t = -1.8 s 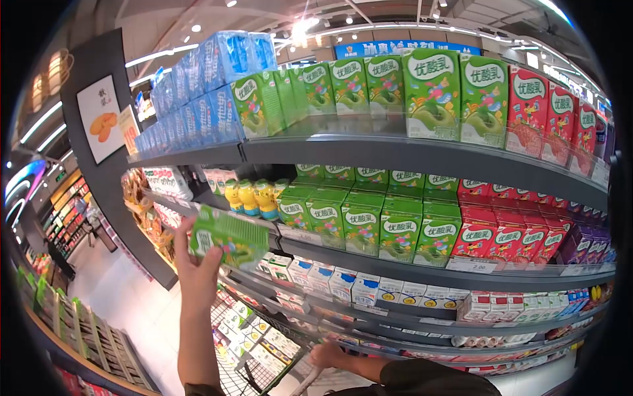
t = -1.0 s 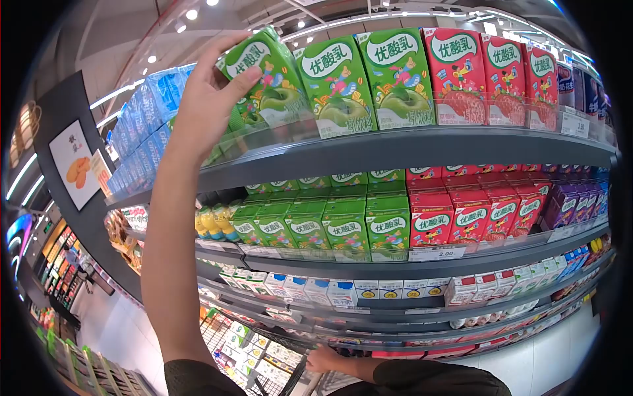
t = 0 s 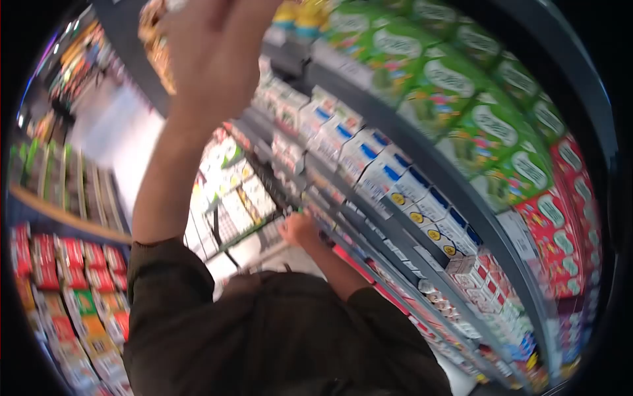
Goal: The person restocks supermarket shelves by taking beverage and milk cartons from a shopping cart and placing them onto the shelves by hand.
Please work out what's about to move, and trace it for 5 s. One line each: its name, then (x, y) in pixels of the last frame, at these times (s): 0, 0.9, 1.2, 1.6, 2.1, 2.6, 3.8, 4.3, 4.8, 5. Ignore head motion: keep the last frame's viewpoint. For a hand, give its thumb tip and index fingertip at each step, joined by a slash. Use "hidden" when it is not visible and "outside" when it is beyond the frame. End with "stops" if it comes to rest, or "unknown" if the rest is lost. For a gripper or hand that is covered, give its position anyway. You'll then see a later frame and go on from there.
wire shopping cart with green trim: (235, 203) (210, 194) (211, 184) (222, 173) (215, 172) (213, 177) (241, 205) (238, 203) (242, 214) (246, 223)
white and green milk carton: hidden (218, 156) (218, 156) (214, 151) (214, 153) (210, 172) (227, 228) (234, 234) (232, 238) (232, 246)
left hand: (276, 2)/outside (242, 239)/(241, 237) (237, 202)/(230, 199) (227, 153)/(217, 159) (226, 156)/(219, 162) (221, 176)/(218, 179) (232, 223)/(223, 219) (224, 218)/(230, 216) (239, 237)/(233, 226) (237, 246)/(226, 243)
right hand: (281, 226)/(290, 227) (281, 226)/(289, 229) (282, 228)/(289, 230) (283, 230)/(291, 231) (283, 231)/(290, 231) (283, 230)/(290, 231) (275, 242)/(288, 244) (279, 250)/(284, 251) (273, 262)/(291, 261) (282, 290)/(294, 267)

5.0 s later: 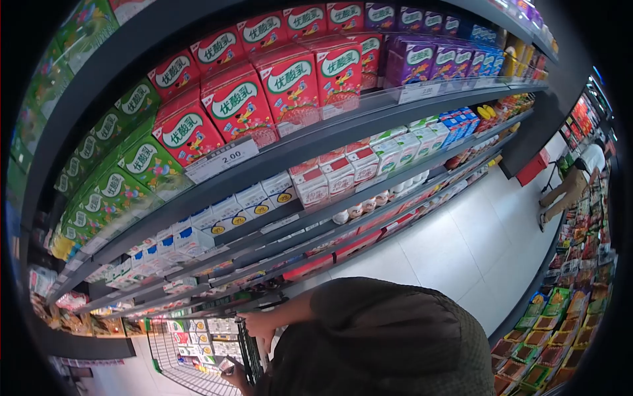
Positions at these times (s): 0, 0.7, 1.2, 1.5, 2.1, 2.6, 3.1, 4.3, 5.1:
wire shopping cart with green trim: (203, 348) (217, 368) (242, 383) (265, 384) (320, 344) (338, 324) (335, 310) (330, 313) (335, 336)
white and green milk carton: (228, 365) (246, 371) (267, 369) (280, 373) (318, 360) (350, 288) (396, 144) (397, 143) (390, 136)
left hand: (233, 361)/(228, 368) (257, 367)/(245, 375) (279, 365)/(264, 375) (289, 365)/(278, 376) (324, 352)/(311, 365) (365, 285)/(339, 301) (413, 144)/(389, 141) (404, 150)/(388, 137) (357, 312)/(355, 316)
right hand: (272, 350)/(259, 330) (293, 333)/(289, 329) (318, 326)/(316, 321) (335, 318)/(331, 314) (373, 298)/(369, 297) (385, 288)/(383, 286) (390, 280)/(384, 283) (376, 290)/(367, 293) (394, 290)/(386, 283)

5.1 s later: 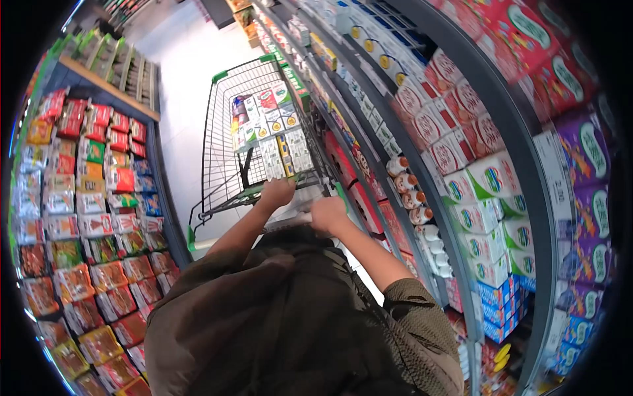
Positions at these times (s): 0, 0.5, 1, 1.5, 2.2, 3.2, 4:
wire shopping cart with green trim: (259, 141) (252, 140) (251, 132) (254, 121) (269, 126) (262, 136) (262, 136)
white and green milk carton: (282, 95) (282, 95) (282, 95) (291, 106) (274, 110) (407, 224) (435, 213)
left hand: (290, 187)/(286, 187) (294, 182)/(286, 183) (298, 179)/(288, 183) (284, 105)/(269, 82) (278, 106)/(271, 87) (412, 281)/(455, 226) (450, 277)/(480, 234)
right hand: (312, 223)/(320, 216) (305, 229)/(321, 218) (303, 228)/(320, 219) (310, 225)/(317, 218) (312, 226)/(318, 220) (445, 258)/(446, 247) (459, 278)/(486, 265)

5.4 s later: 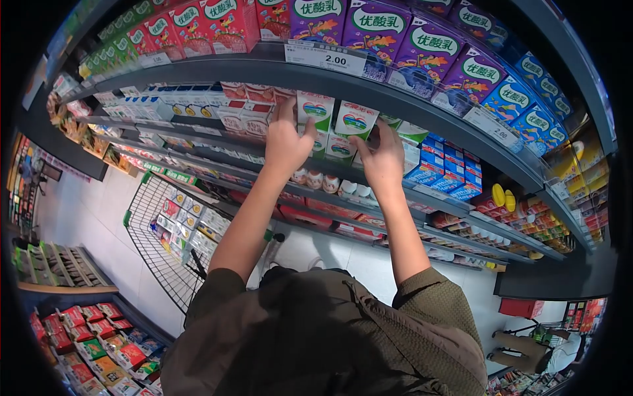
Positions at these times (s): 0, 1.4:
left hand: (312, 120)/(299, 98) (226, 212)/(207, 200)
right hand: (353, 140)/(376, 119) (349, 149)/(368, 138)

